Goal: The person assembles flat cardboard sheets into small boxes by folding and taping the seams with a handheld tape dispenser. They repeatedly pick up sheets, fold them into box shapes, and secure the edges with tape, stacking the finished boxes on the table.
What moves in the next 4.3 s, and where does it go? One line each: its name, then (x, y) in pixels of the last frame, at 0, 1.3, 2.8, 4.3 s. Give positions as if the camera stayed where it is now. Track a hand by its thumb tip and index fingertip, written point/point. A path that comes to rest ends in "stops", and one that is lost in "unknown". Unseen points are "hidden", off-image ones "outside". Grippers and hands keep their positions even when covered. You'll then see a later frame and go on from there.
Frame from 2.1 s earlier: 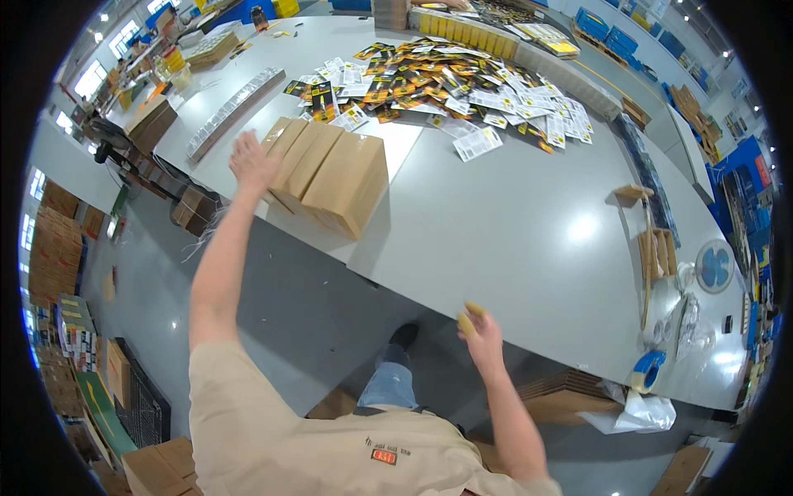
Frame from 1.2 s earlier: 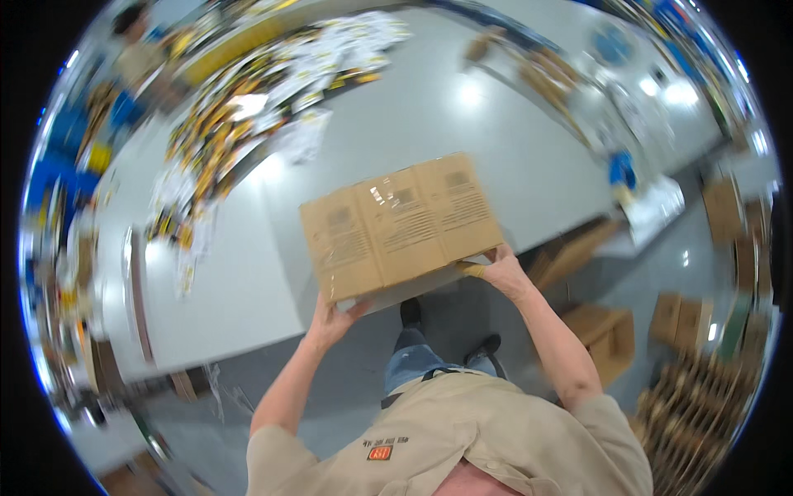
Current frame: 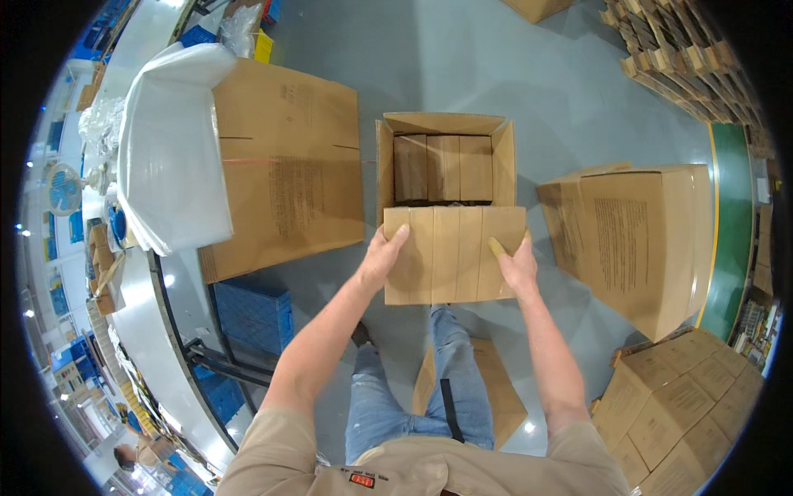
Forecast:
bunch of three small sealed cardboard boxes: (454, 254) (452, 228) stops
large cardboard carton: (446, 174) (455, 195) (458, 205) (458, 205)
blue handheld tape dispenser: (116, 226) (116, 226) (174, 322) (520, 225)
left hand: (406, 226)/(403, 222) (364, 392)/(358, 384) (157, 296)/(168, 288) (412, 162)/(400, 125)
right hand: (492, 239)/(524, 225) (450, 276)/(457, 261) (273, 350)/(277, 310) (500, 244)/(525, 229)

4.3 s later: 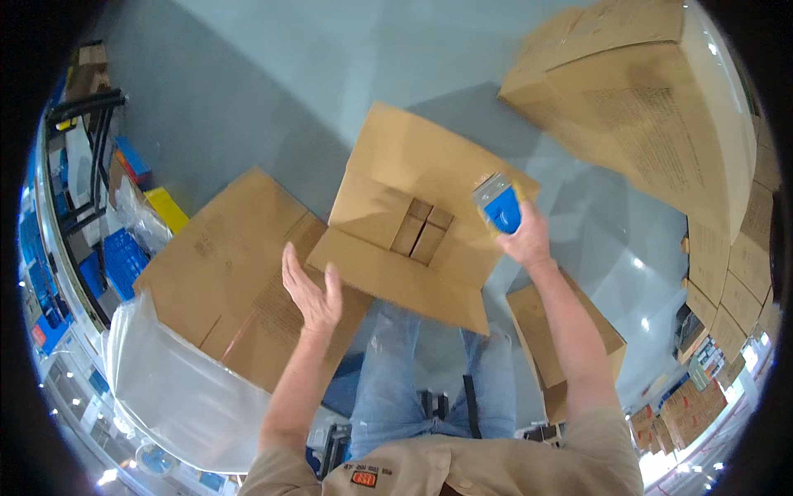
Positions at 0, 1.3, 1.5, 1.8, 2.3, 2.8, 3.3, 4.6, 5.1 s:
large cardboard carton: (419, 223) (421, 188) (421, 187) (416, 185) (441, 197) (443, 203) (425, 196) (396, 162) (396, 162)
blue handheld tape dispenser: (501, 206) (455, 230) (419, 206) (421, 209) (411, 215) (503, 246) (511, 256) (507, 345) (378, 473)
left hand: (335, 256)/(289, 232) (396, 183)/(401, 187) (341, 158)/(344, 163) (352, 135)/(375, 147) (367, 136)/(335, 142) (419, 161)/(386, 131) (509, 230)/(512, 197) (382, 424)/(374, 410) (443, 476)/(446, 468)
right hand: (494, 227)/(509, 188) (470, 254)/(468, 212) (439, 235)/(439, 203) (440, 232)/(432, 195) (434, 247)/(434, 208) (511, 260)/(511, 237) (535, 240)/(521, 240) (520, 341)/(503, 333) (379, 494)/(365, 487)

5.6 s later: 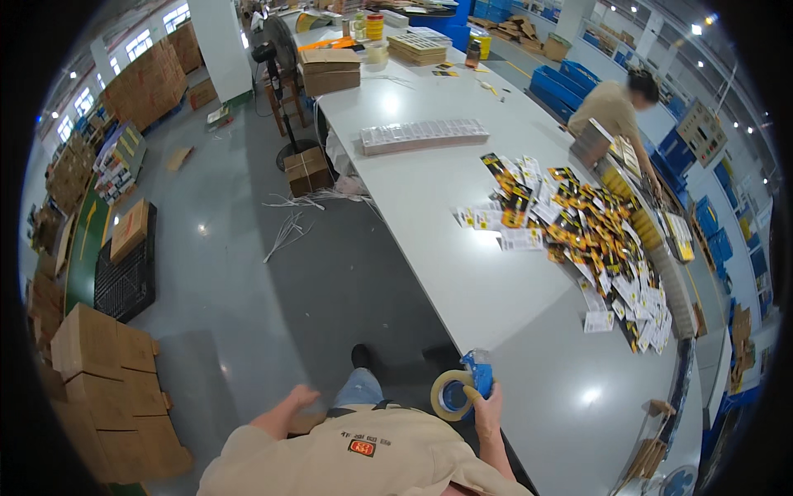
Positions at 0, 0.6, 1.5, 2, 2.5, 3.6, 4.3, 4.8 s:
blue handheld tape dispenser: (462, 388) (411, 257) (435, 155) (381, 129) (404, 134) (372, 79) (375, 72) (367, 82)
small foldable cardboard box: (330, 57) (330, 57) (330, 57) (333, 58) (357, 53) (350, 97) (359, 112) (355, 106)
left hand: (321, 396)/(313, 401) (372, 185)/(368, 167) (400, 146)/(412, 136) (313, 72)/(314, 66) (326, 49)/(329, 50) (346, 95)/(355, 87) (354, 96)/(359, 93) (361, 73)/(366, 91)
right hand: (465, 388)/(479, 379) (401, 265)/(432, 251) (426, 150)/(459, 157) (368, 131)/(393, 130) (397, 130)/(418, 136) (360, 85)/(387, 73) (367, 76)/(386, 66) (361, 87)/(378, 76)

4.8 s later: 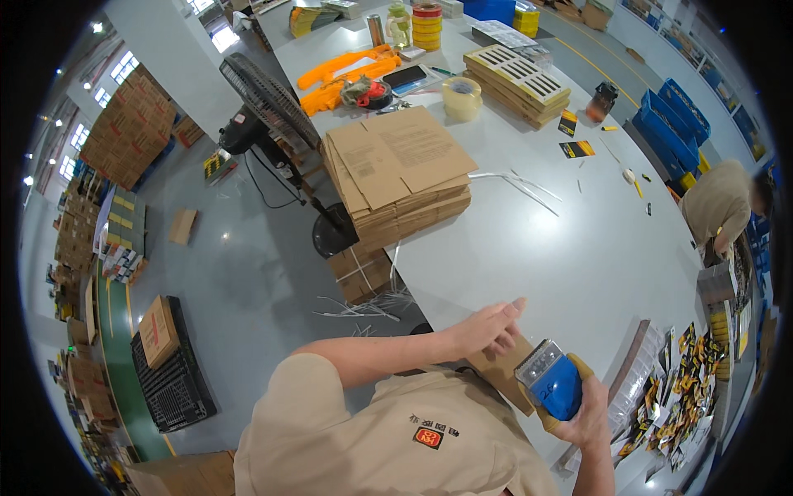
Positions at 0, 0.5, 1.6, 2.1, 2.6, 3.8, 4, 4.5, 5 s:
blue handheld tape dispenser: (553, 382) (552, 381) (554, 395) (561, 396) (613, 344) (548, 369) (546, 371) (616, 343) (578, 332)
small foldable cardboard box: (506, 366) (508, 358) (482, 356) (497, 358) (566, 277) (586, 215) stops
small foldable cardboard box: (400, 155) (400, 155) (400, 155) (400, 155) (400, 155) (407, 159) (405, 159) (516, 371) (505, 359)
left hand: (523, 308)/(520, 321) (508, 316)/(509, 327) (461, 304)/(459, 289) (478, 300)/(476, 281) (500, 253)/(500, 222) (378, 204)/(371, 187) (377, 193)/(373, 186) (478, 330)/(481, 323) (482, 329)/(485, 299)
right hand: (544, 409)/(572, 360) (542, 408)/(571, 356) (551, 417)/(561, 396) (575, 399)/(569, 392) (623, 351)/(626, 344) (536, 373)/(564, 368) (536, 375)/(564, 369) (628, 362)/(627, 354) (587, 342)/(597, 344)

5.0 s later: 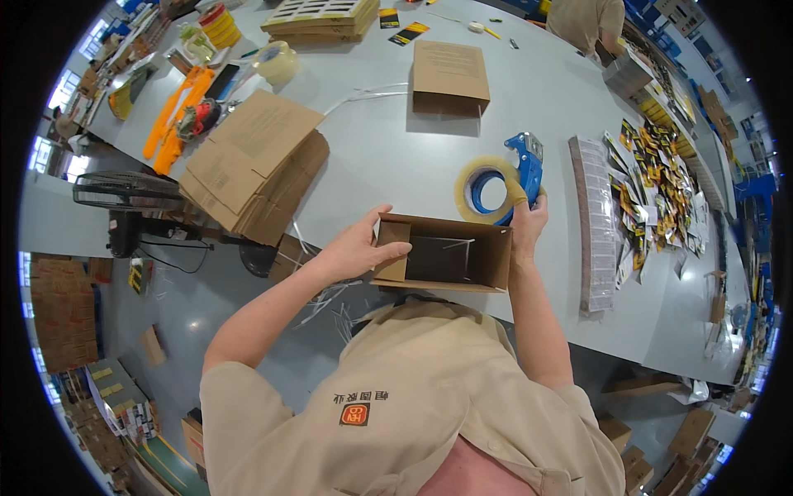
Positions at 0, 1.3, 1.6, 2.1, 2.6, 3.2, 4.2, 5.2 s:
blue handheld tape dispenser: (501, 184) (514, 253) (488, 253) (464, 255) (523, 286) (546, 239) (531, 259) (578, 222)
small foldable cardboard box: (442, 253) (430, 231) (407, 220) (407, 220) (445, 257) (446, 205) (460, 68) (460, 68)
small foldable cardboard box: (252, 149) (252, 149) (252, 149) (252, 149) (252, 149) (252, 149) (251, 147) (459, 268)
left hand: (400, 240)/(389, 212) (426, 210)/(407, 181) (449, 218)/(459, 235) (376, 201)/(385, 226) (395, 219)/(389, 222) (407, 205)/(393, 157) (266, 209)/(236, 186) (375, 271)/(375, 263)
right hand: (515, 187)/(529, 183) (519, 288)/(519, 222) (506, 289)/(497, 221) (500, 291)/(490, 229) (528, 306)/(523, 272) (566, 237)/(555, 232) (526, 264)/(547, 246) (576, 226)/(592, 221)

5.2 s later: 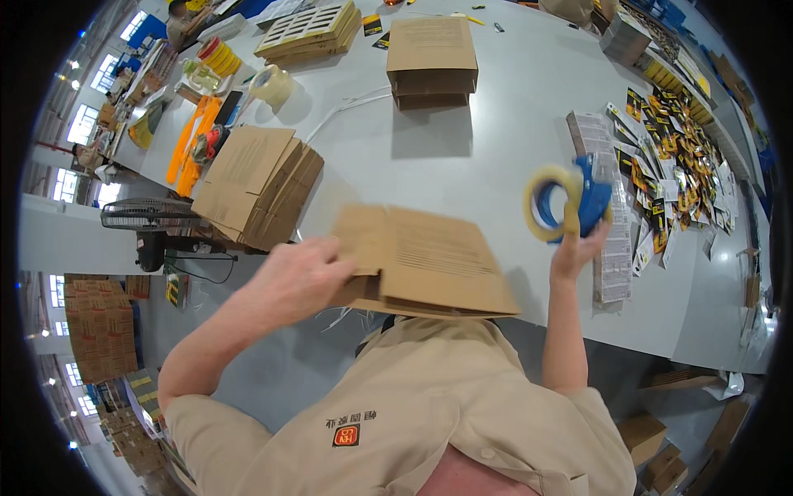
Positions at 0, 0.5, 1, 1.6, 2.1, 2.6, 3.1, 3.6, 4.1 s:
blue handheld tape dispenser: (567, 202) (519, 191) (536, 209) (499, 245) (494, 246) (534, 276) (523, 270) (576, 219) (524, 263)
small foldable cardboard box: (421, 260) (439, 254) (440, 250) (446, 243) (446, 243) (456, 254) (448, 262) (437, 130) (420, 21)
left hand: (337, 266)/(339, 260) (399, 241)/(393, 208) (396, 256)/(401, 229) (413, 198)/(413, 180) (396, 200)/(407, 214) (390, 210)/(393, 232) (387, 233)/(381, 206) (389, 120)/(387, 90) (393, 19)/(382, 32)
right hand: (564, 206)/(586, 199) (513, 196)/(544, 181) (529, 243)/(560, 183) (503, 279)/(502, 212) (506, 282)/(499, 212) (542, 302)/(532, 240) (523, 289)/(531, 264) (597, 222)/(584, 210) (532, 259)/(549, 246)

